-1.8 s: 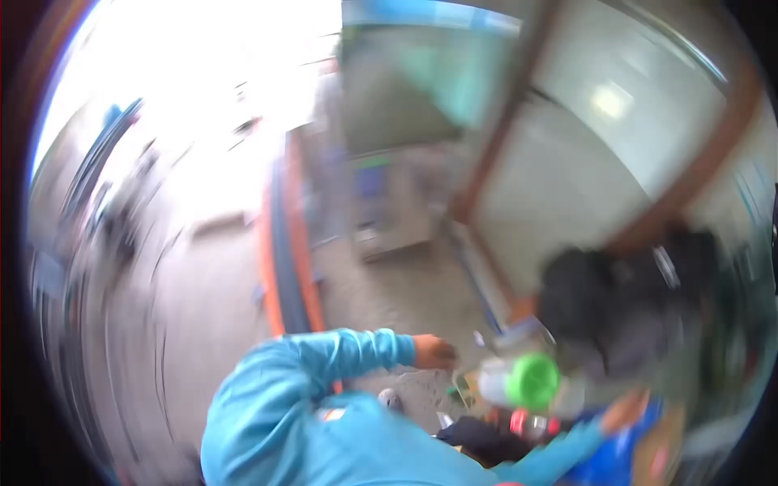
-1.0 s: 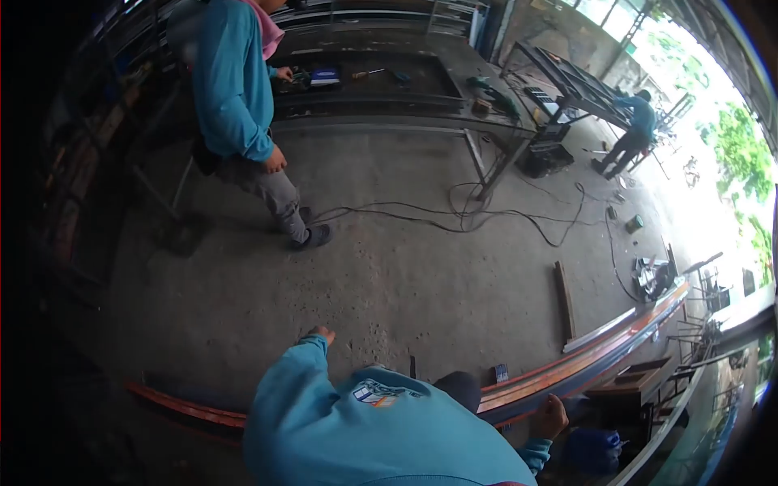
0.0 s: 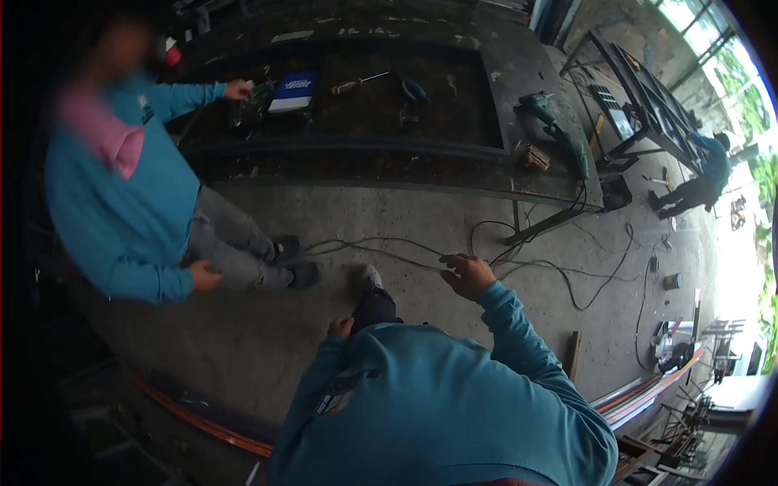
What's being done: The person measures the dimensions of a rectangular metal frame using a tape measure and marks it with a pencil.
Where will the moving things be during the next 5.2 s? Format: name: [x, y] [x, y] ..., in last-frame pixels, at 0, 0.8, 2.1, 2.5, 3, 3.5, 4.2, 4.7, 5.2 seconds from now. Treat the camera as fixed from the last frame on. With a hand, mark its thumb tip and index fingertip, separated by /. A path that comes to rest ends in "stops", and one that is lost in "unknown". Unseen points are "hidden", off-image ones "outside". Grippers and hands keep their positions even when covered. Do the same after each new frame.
orange and black tape measure: [535, 158] [554, 154] [574, 137] [496, 47] [280, 184] [224, 178] [165, 150] [170, 133] [162, 123]
left hand: [348, 315]/[345, 317] [275, 70]/[276, 67] [359, 199]/[358, 210] [342, 248]/[343, 257] [312, 296]/[310, 300] [243, 283]/[243, 288] [141, 143]/[154, 135] [149, 123]/[159, 122] [147, 115]/[154, 117]
right hand: [447, 270]/[446, 257] [533, 122]/[539, 125] [561, 110]/[569, 105] [480, 7]/[438, 5] [253, 170]/[252, 172] [196, 159]/[198, 163] [148, 116]/[152, 121] [135, 129]/[149, 113] [136, 121]/[143, 110]

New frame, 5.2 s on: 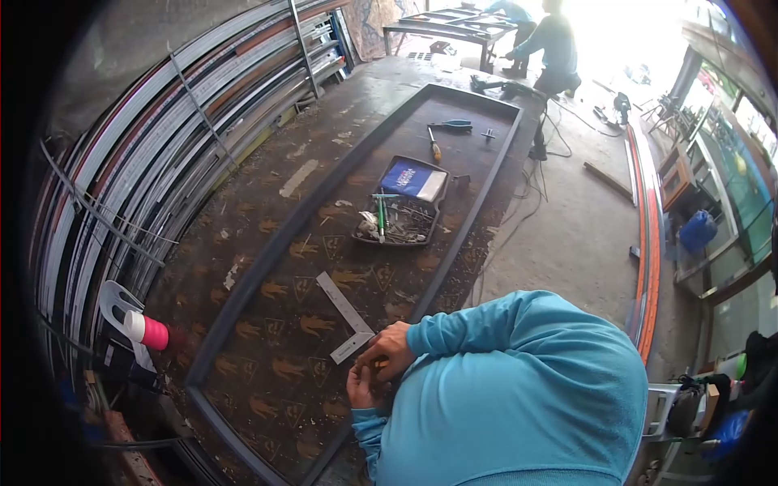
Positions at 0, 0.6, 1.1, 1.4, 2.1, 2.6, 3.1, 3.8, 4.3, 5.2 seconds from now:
orange and black tape measure: [374, 361] [449, 276] [423, 300] [422, 309] [423, 287] [428, 281] [426, 283] [429, 293] [436, 301] [441, 296]
left hand: [365, 367]/[366, 363] [289, 473]/[290, 475] [383, 353]/[371, 353] [386, 362]/[374, 364] [380, 363]/[368, 367] [372, 370]/[362, 379] [364, 384]/[354, 393] stops
right hand: [385, 375]/[362, 363] [458, 289]/[438, 285] [430, 309]/[416, 303] [435, 312]/[421, 309] [439, 285]/[420, 280] [440, 286]/[424, 282] [439, 290]/[422, 283] [439, 299]/[422, 278] [440, 307]/[431, 280] [463, 357]/[468, 375]

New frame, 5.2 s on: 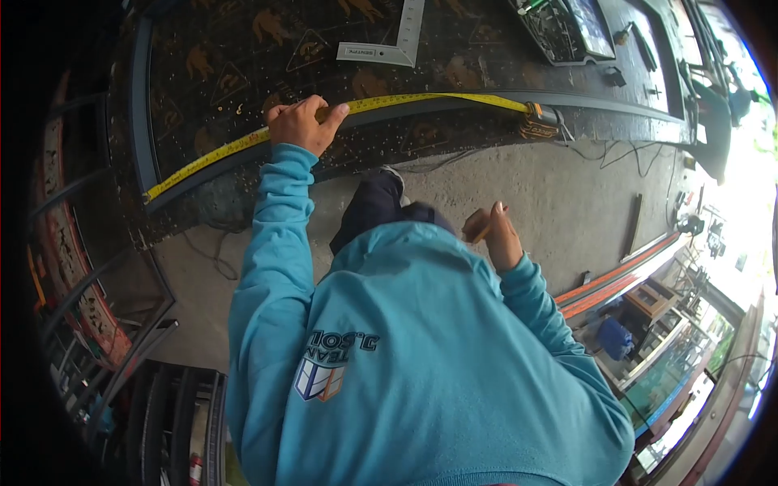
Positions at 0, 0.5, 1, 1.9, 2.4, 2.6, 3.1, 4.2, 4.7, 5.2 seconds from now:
orange and black tape measure: [540, 123] [535, 126] [532, 125] [529, 123] [531, 123] [534, 123] [540, 118] [496, 35] [508, 50] [508, 50]
steel try square: [408, 30] [408, 30] [408, 30] [408, 30] [408, 30] [408, 30] [408, 30] [410, 26] [416, 84] [397, 91]
yellow pencil: [489, 226] [457, 113] [454, 107] [454, 102] [455, 99] [464, 97] hidden [538, 29] hidden hidden
left hand: [346, 109]/[322, 112] [348, 108]/[326, 110] [345, 110]/[324, 108] [348, 110]/[325, 111] [348, 110]/[326, 112] [348, 110]/[326, 112] [347, 111]/[327, 113] [386, 73]/[389, 45] [422, 151]/[422, 121] [397, 157]/[395, 129]
right hand: [492, 202]/[470, 223] [437, 107]/[447, 108] [435, 106]/[446, 109] [432, 104]/[444, 104] [429, 104]/[439, 98] [435, 104]/[445, 100] [511, 127]/[552, 107] [498, 33]/[528, 27] [452, 158]/[442, 143] [419, 139]/[411, 135]

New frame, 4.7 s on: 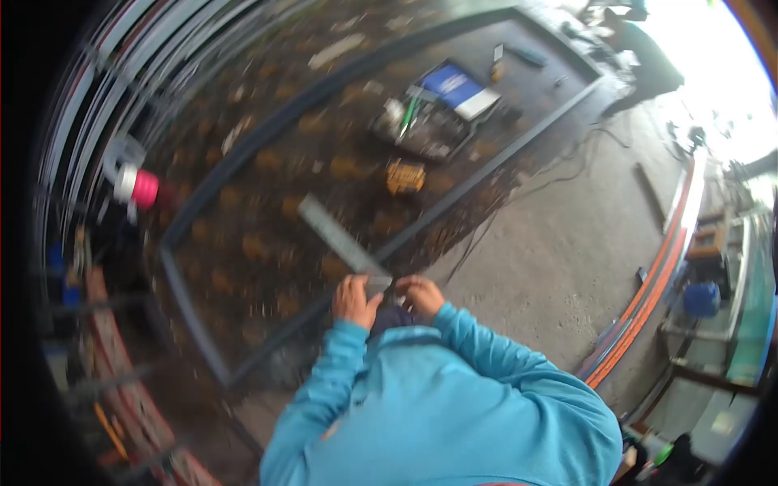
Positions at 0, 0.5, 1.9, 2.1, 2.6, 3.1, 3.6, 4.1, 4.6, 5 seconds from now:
yellow pencil: hidden hidden hidden hidden hidden [363, 266] [362, 270] [362, 269] [361, 268] [389, 278]
left hand: [379, 297]/[365, 279] [368, 307]/[354, 291] [347, 299]/[352, 275] [347, 298]/[352, 275] [351, 300]/[354, 275] [352, 301]/[352, 274] [353, 300]/[353, 275] [354, 300]/[354, 275] [355, 302]/[354, 276] [352, 302]/[347, 275]
right hand: [404, 288]/[394, 281] [373, 289]/[370, 287] [364, 284]/[364, 279] [364, 283]/[364, 280] [376, 268]/[377, 271] [368, 269]/[366, 264] [366, 275]/[363, 270] [366, 273]/[364, 269] [365, 272]/[364, 268] [398, 286]/[387, 276]

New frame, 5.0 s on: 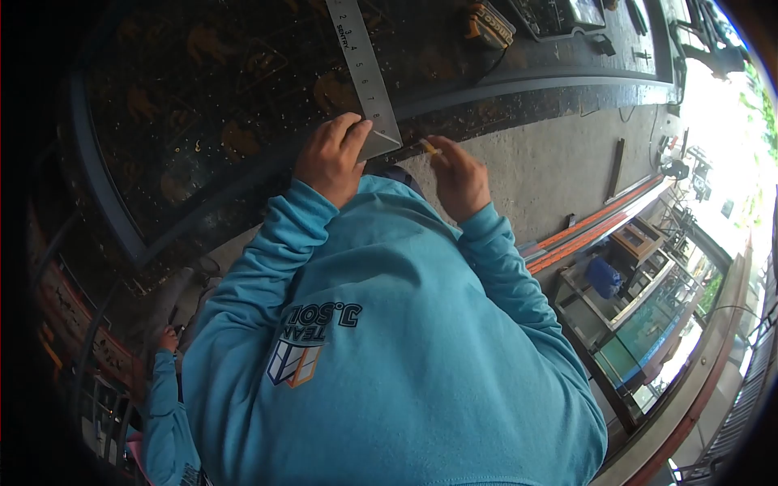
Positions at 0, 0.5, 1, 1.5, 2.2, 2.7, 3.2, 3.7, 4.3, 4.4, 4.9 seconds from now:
steel try square: [370, 83] [274, 113] [235, 98] [301, 32] [303, 42] stops
yellow pencil: [430, 148] hidden hidden hidden hidden [507, 46] [392, 84] hidden hidden hidden hidden
small dark metal bracket: [601, 45] [601, 45] [601, 45] [601, 45] [612, 40] [463, 48] [368, 90] [375, 100] [382, 109] stops
left hand: [359, 162]/[372, 122] [323, 168]/[300, 133] [273, 141]/[245, 112] [288, 95]/[289, 62] [403, 110]/[382, 95] [361, 107]/[349, 98] [373, 97]/[371, 78] [380, 115]/[376, 87] [381, 129]/[384, 84] [379, 127]/[384, 84] [376, 124]/[385, 84]
right hand: [439, 163]/[430, 145] [380, 161]/[361, 133] [621, 184]/[627, 176] [504, 71]/[515, 54] [614, 45]/[614, 35] [501, 61]/[490, 43] [386, 98]/[375, 83] [397, 96]/[388, 84] [401, 96]/[393, 83] stops

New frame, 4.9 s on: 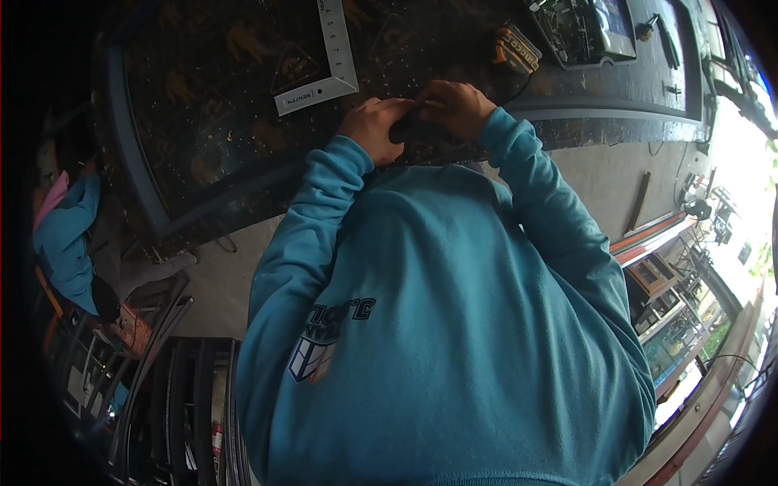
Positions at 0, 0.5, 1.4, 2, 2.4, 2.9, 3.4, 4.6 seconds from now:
steel try square: [339, 52] [339, 52] [339, 52] [339, 52] [339, 52] [338, 47] [402, 99] [407, 94]
yellow pencil: hidden hidden [452, 128] [454, 130] [492, 127] hidden hidden [443, 137]
small dark metal bracket: [406, 125] [405, 125] [409, 125] [411, 125] [420, 86] [453, 47] stops
left hand: [399, 139]/[411, 102] [397, 139]/[415, 102] [390, 140]/[415, 103] [392, 140]/[415, 103] [412, 130]/[410, 78] [331, 95]/[321, 70] [395, 174]/[395, 144] [396, 167]/[417, 137]
right hand: [424, 116]/[420, 103] [457, 97]/[457, 102] [440, 130]/[446, 125] [439, 134]/[444, 127] [490, 129]/[489, 126] [500, 137]/[497, 135] [421, 157]/[421, 159] [444, 146]/[445, 137]

